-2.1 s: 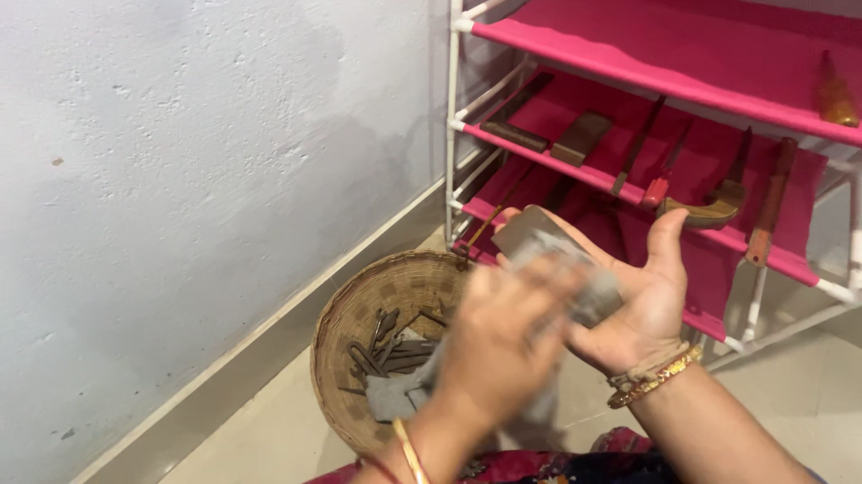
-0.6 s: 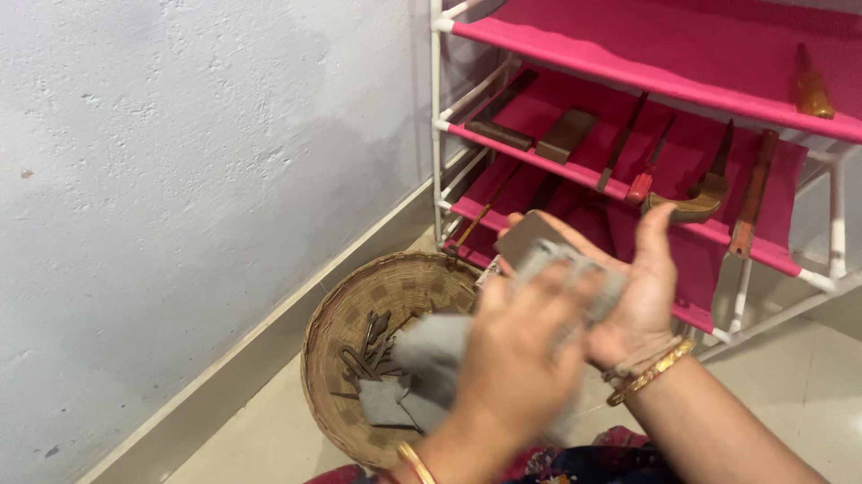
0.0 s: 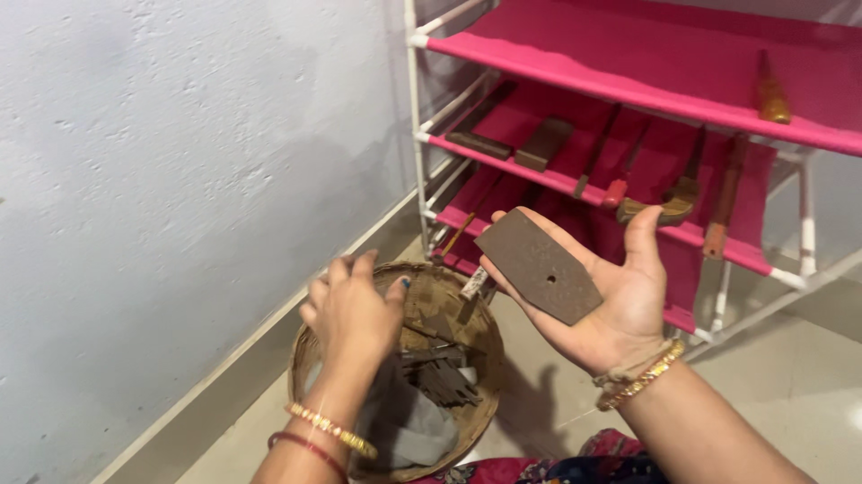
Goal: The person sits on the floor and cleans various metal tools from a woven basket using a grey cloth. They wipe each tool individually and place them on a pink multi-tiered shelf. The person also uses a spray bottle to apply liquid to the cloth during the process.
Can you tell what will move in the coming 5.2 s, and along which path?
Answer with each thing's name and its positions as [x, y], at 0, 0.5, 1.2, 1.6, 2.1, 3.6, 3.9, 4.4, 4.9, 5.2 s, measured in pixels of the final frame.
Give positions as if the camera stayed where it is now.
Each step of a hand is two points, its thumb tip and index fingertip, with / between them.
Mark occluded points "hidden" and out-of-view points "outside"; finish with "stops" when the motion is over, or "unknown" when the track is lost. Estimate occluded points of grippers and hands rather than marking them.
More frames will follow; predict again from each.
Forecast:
flat brown metal plate with a hole: [539, 265] [552, 272] [533, 280] [499, 238] [576, 250] [482, 135] [487, 133] [496, 123] stops
left hand: [402, 282]/[371, 244] [545, 328]/[552, 353] [505, 317]/[506, 308] [473, 270]/[478, 260] [537, 278]/[543, 267] [455, 138]/[454, 141] [458, 129]/[457, 131] [438, 142]/[446, 149] [418, 321]/[427, 307] [350, 365]/[350, 350]
right hand: [673, 206]/[517, 211] [659, 207]/[535, 205] [541, 304]/[537, 269] [664, 288]/[693, 231] [649, 285]/[628, 278] [641, 243]/[644, 214] [635, 241]/[633, 211] [636, 241]/[627, 200] [585, 257]/[578, 221] [535, 272]/[530, 234]

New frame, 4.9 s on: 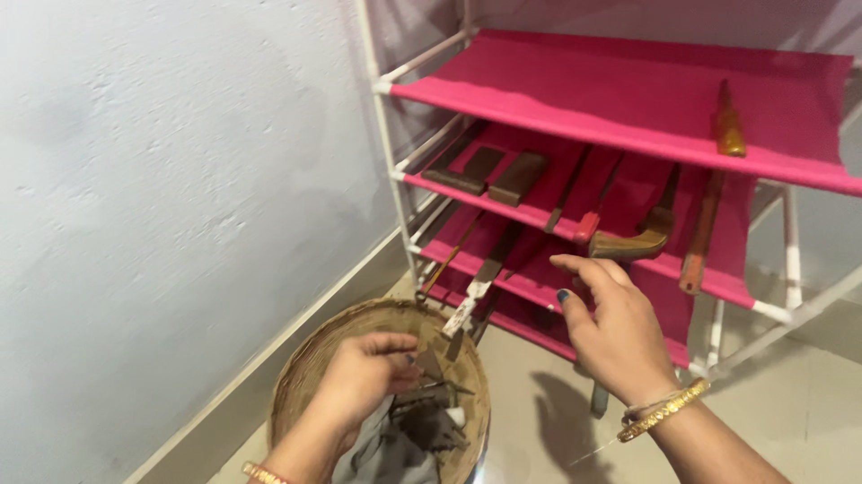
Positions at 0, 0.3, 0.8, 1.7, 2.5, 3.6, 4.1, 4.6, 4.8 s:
grey cloth: [381, 454] [381, 454] [384, 431] [359, 394] [359, 394] [386, 427] [334, 385] [327, 404] [330, 375]
thin file with a wooden handle: hidden hidden hidden hidden [403, 328] [456, 310] [418, 313] [408, 386] [428, 385]
left hand: [404, 361]/[415, 346] [340, 407]/[341, 391] [362, 438]/[355, 418] [460, 377]/[459, 377] [394, 316]/[398, 308] [373, 410]/[351, 417] [313, 351]/[314, 326] [313, 353]/[311, 325] [348, 354]/[343, 318]
right hand: [565, 294]/[557, 258] [516, 311]/[510, 272] [485, 317]/[478, 287] [512, 333]/[511, 307] [441, 364]/[440, 328] [477, 341]/[476, 347] [444, 347]/[446, 342] [440, 413]/[431, 395] [447, 417]/[448, 388]

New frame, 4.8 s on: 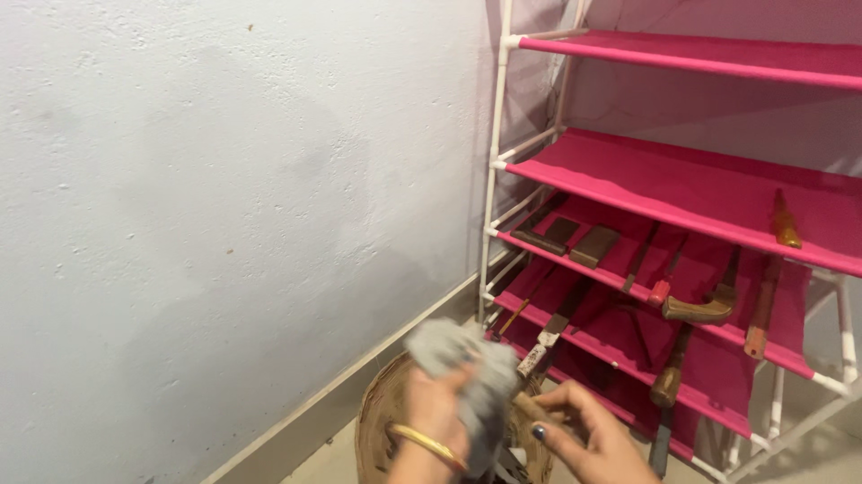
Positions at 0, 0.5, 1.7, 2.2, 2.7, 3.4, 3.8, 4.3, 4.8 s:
grey cloth: [469, 374] [456, 377] [420, 367] [443, 370] [464, 358] [486, 383] [527, 444] [516, 370] [487, 419]
thin file with a wooden handle: [523, 402] [535, 358] [543, 336] [494, 381] [531, 335] [549, 351] [534, 387] [557, 352] [556, 326]
left hand: [475, 364]/[469, 338] [439, 336]/[438, 323] [408, 327]/[412, 316] [378, 297]/[381, 289] [484, 357]/[486, 334] [515, 411]/[516, 376] [535, 425]/[538, 398] [513, 402]/[533, 359] [484, 371]/[485, 346]
right hand: [538, 429]/[538, 407] [576, 381]/[559, 378] [579, 351]/[562, 363] [524, 387]/[527, 402] [557, 357]/[538, 361] [554, 340]/[550, 342] [570, 330]/[556, 326] [600, 312]/[592, 306] [611, 290]/[605, 293]

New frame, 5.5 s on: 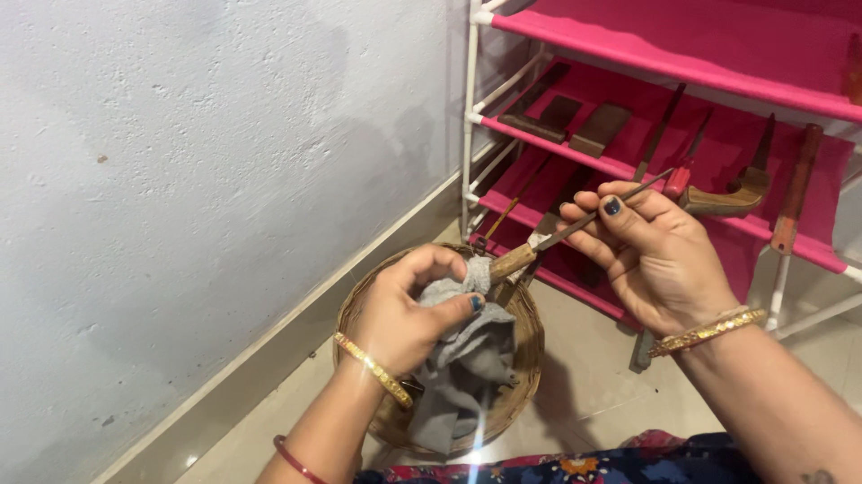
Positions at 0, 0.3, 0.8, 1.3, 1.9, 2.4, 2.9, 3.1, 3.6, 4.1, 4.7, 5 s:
grey cloth: [461, 352] [471, 336] [521, 376] [515, 340] [493, 379] [469, 378] [461, 375] [463, 365] [470, 328] [472, 319] [484, 385] [484, 385]
thin file with a wooden handle: [544, 246] [529, 271] [545, 283] [537, 280] [540, 281] [526, 281] [524, 276] [525, 271] [563, 256] [527, 280] [615, 256] [744, 223]
left hand: [473, 300]/[463, 275] [486, 325]/[473, 304] [525, 313]/[537, 300] [535, 307]/[531, 297] [520, 310]/[524, 316] [492, 327]/[513, 309] [483, 306]/[499, 321] [485, 289]/[504, 293] [453, 243]/[465, 239] [454, 241]/[458, 226] [521, 304]/[509, 288] [645, 361]/[611, 314]
right hand: [615, 200]/[605, 193] [587, 219]/[572, 208] [590, 222]/[573, 206] [565, 230]/[554, 217] [593, 219]/[578, 207] [581, 226]/[567, 214] [579, 219]/[566, 209] [578, 219]/[559, 209] [562, 260]/[538, 244] [532, 305]/[542, 290] [613, 277]/[584, 262] [675, 266]/[636, 251]

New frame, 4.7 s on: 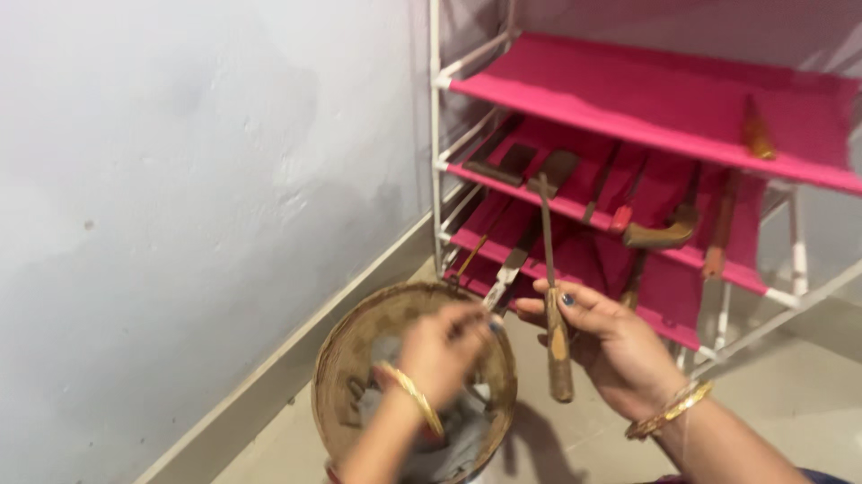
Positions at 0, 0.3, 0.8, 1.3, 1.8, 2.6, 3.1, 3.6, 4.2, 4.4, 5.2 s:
thin file with a wooden handle: [552, 289] [637, 264] outside outside outside outside outside outside hidden hidden hidden
left hand: [490, 329]/[480, 314] [593, 376]/[565, 335] [711, 203]/[665, 164] outside/[782, 15] [858, 21]/[808, 5] [823, 14]/[786, 21] [696, 170]/[659, 106] [527, 320]/[507, 253] [448, 408]/[439, 360] [458, 420]/[450, 385] [479, 400]/[479, 377]
right hand: [566, 302]/[542, 289] [612, 292]/[582, 279] outside outside outside outside outside [721, 320]/[736, 218] [599, 384]/[600, 310] [570, 368]/[572, 310] [540, 344]/[536, 308]

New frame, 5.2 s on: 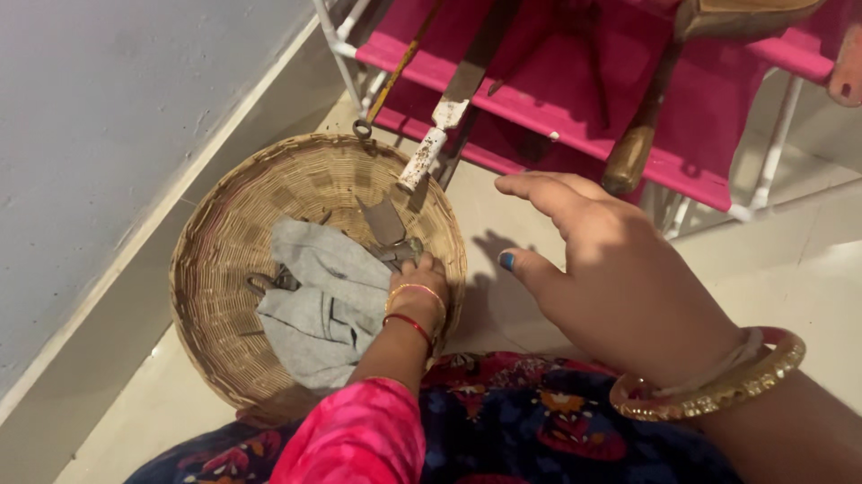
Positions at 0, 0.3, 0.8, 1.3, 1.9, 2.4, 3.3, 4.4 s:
grey cloth: [323, 302] [323, 302] [323, 302] [323, 302] [323, 302] [304, 309] outside [147, 403]
scraper with a red and white handle: hidden hidden hidden [248, 256] [369, 328] [458, 229] [371, 249] [414, 316]
left hand: [435, 303]/[434, 271] [432, 297]/[426, 280] [415, 293]/[417, 287] [235, 258]/[205, 233] [370, 471]/[313, 418] [348, 381]/[317, 352] outside [230, 411]/[199, 326]
right hand: [524, 257]/[515, 184] [511, 267]/[504, 191] [515, 260]/[517, 179] [508, 269]/[511, 168] [406, 300]/[371, 349] [450, 315]/[464, 288] [396, 460]/[442, 398] [402, 481]/[430, 406]

